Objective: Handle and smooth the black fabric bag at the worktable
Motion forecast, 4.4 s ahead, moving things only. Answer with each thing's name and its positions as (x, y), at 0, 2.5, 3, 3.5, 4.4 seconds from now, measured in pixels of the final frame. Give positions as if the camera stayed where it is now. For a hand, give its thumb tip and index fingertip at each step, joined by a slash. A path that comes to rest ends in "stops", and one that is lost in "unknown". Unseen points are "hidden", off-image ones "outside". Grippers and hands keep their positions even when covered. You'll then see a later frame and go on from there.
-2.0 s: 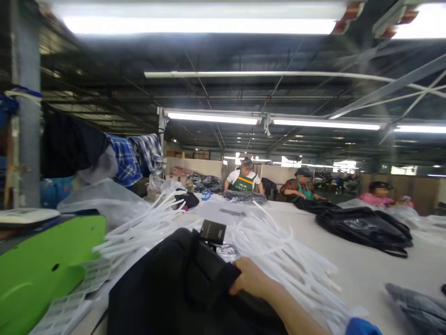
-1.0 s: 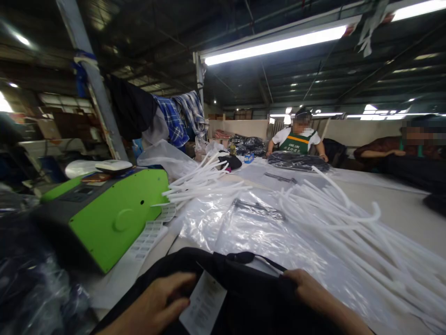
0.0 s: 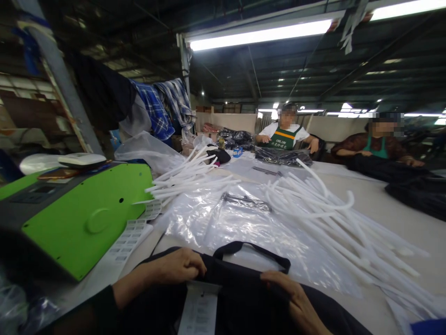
black fabric bag with handle and tag: (233, 300) outside outside (236, 330) (241, 330)
left hand: (193, 274)/(204, 281) outside/(211, 299) outside/(229, 326) outside (235, 304)/(219, 305)

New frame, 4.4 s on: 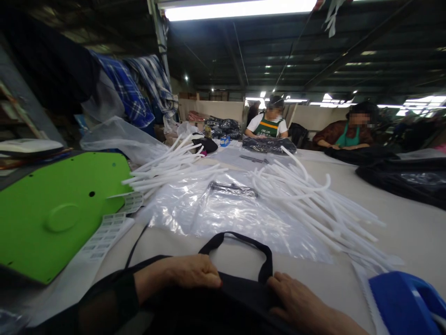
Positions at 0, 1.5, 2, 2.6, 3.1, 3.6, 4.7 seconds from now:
black fabric bag with handle and tag: (226, 307) (214, 296) (212, 309) (224, 306) (229, 311) (218, 302) (218, 310)
left hand: (219, 285)/(204, 288) outside (218, 286)/(210, 292) (224, 293)/(212, 280) (224, 301)/(212, 283) (207, 284)/(215, 260) (210, 282)/(204, 279)
right hand: (278, 313)/(268, 297) (258, 307)/(255, 295) (263, 307)/(256, 294) (269, 297)/(263, 284) (273, 314)/(265, 269) (273, 304)/(266, 281) (263, 285)/(259, 281)

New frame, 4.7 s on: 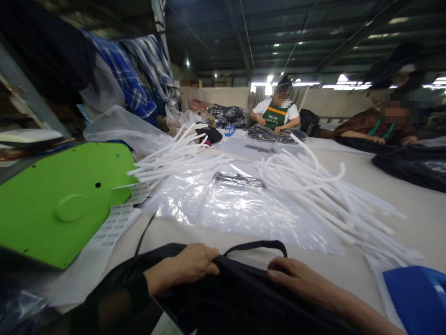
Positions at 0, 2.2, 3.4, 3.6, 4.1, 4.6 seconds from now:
black fabric bag with handle and tag: (226, 300) (225, 304) (226, 297) (228, 284) (233, 266) (206, 253)
left hand: (218, 271)/(211, 269) (181, 324)/(190, 287) (193, 307)/(194, 278) (209, 252)/(211, 243) (224, 263)/(231, 236) (222, 261)/(233, 248)
right hand: (272, 277)/(267, 272) (297, 333)/(285, 311) (291, 319)/(290, 302) (279, 273)/(281, 265) (275, 264)/(275, 253) (255, 229)/(255, 221)

